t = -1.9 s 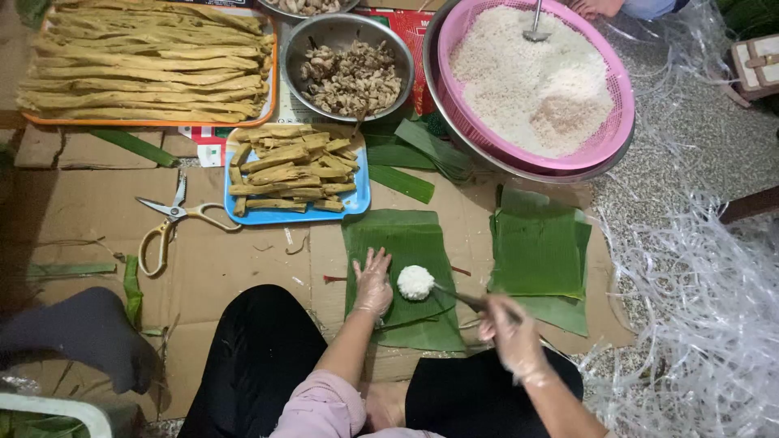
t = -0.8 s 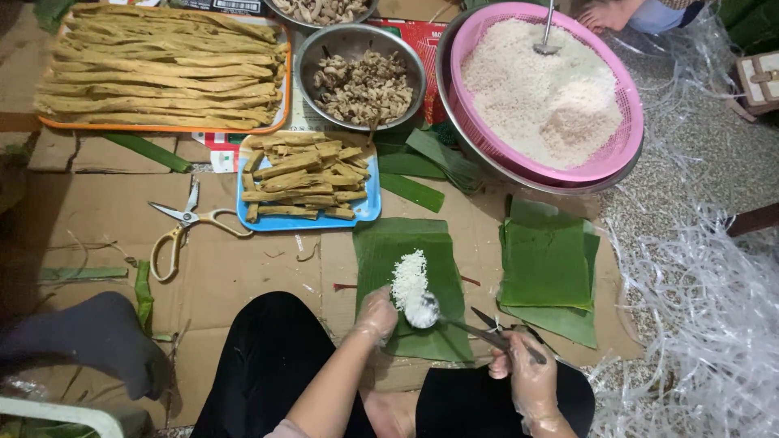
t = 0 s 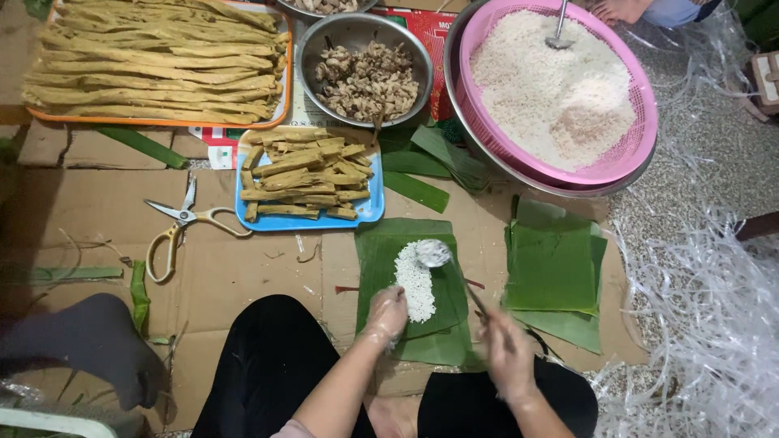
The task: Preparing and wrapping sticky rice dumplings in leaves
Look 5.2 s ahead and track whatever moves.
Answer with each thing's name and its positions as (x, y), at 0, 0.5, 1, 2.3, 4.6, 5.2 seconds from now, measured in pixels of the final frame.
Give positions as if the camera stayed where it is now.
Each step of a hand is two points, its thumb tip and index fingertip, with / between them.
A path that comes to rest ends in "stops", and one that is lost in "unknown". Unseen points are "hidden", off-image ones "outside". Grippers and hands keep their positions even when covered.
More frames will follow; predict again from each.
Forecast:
metal spoon: (460, 275) (455, 307) (453, 272) (448, 315) (557, 159) (557, 159)
left hand: (402, 299)/(404, 292) (407, 301)/(406, 292) (400, 307)/(406, 295) (391, 307)/(397, 307) (408, 293)/(407, 292) (358, 254)/(359, 258)
right hand: (489, 326)/(484, 314) (504, 328)/(498, 318) (493, 287)/(487, 281) (475, 387)/(473, 369) (294, 154)/(296, 157) (403, 278)/(410, 262)

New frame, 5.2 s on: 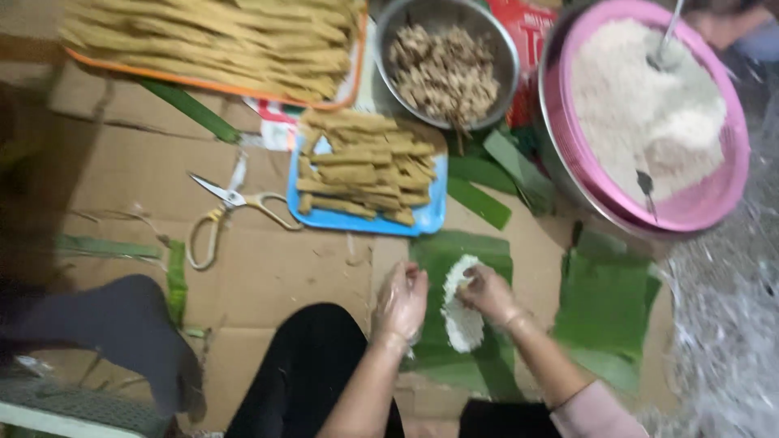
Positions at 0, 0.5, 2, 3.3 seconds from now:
short yellow bean paste piece: (464, 290) (468, 325) hidden (458, 323)
left hand: (428, 274)/(421, 274) (437, 280)/(428, 277) (427, 280)/(428, 287) (436, 289)/(431, 284)
right hand: (457, 295)/(464, 277) (465, 325)/(474, 319) (316, 148)/(307, 127) (432, 226)/(436, 228)

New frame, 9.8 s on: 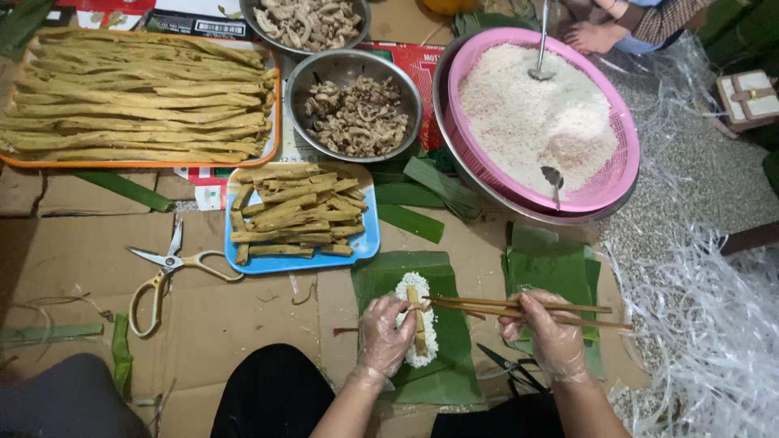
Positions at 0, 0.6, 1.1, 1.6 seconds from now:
pair of wooden chopsticks: (526, 309) (491, 317) (465, 341) (467, 345)
small piece of pork: (420, 304) (418, 323) stops
left hand: (412, 313)/(409, 306) (413, 340)/(415, 347) (414, 362)/(416, 371) (415, 359)/(416, 370)
right hand: (525, 299)/(512, 303) (484, 307)/(476, 317) (451, 339)/(450, 340) (449, 336)/(448, 338)

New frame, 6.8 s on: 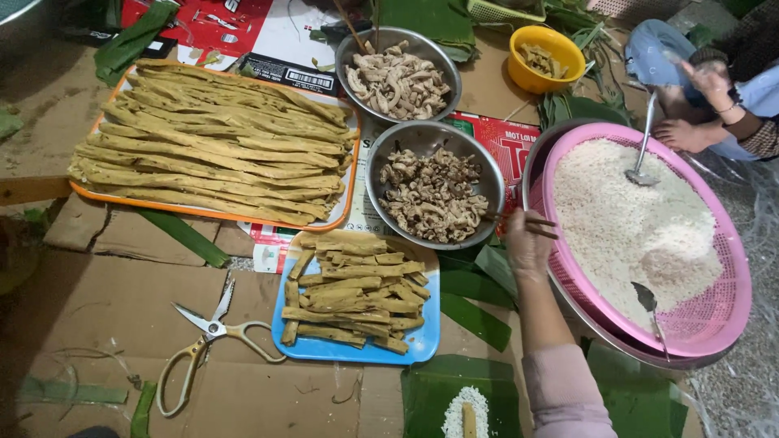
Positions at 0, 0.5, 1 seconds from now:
pair of wooden chopsticks: (517, 223) (589, 336) (523, 431)
right hand: (513, 212)/(512, 227) (575, 322)/(562, 324) (530, 417)/(514, 404)

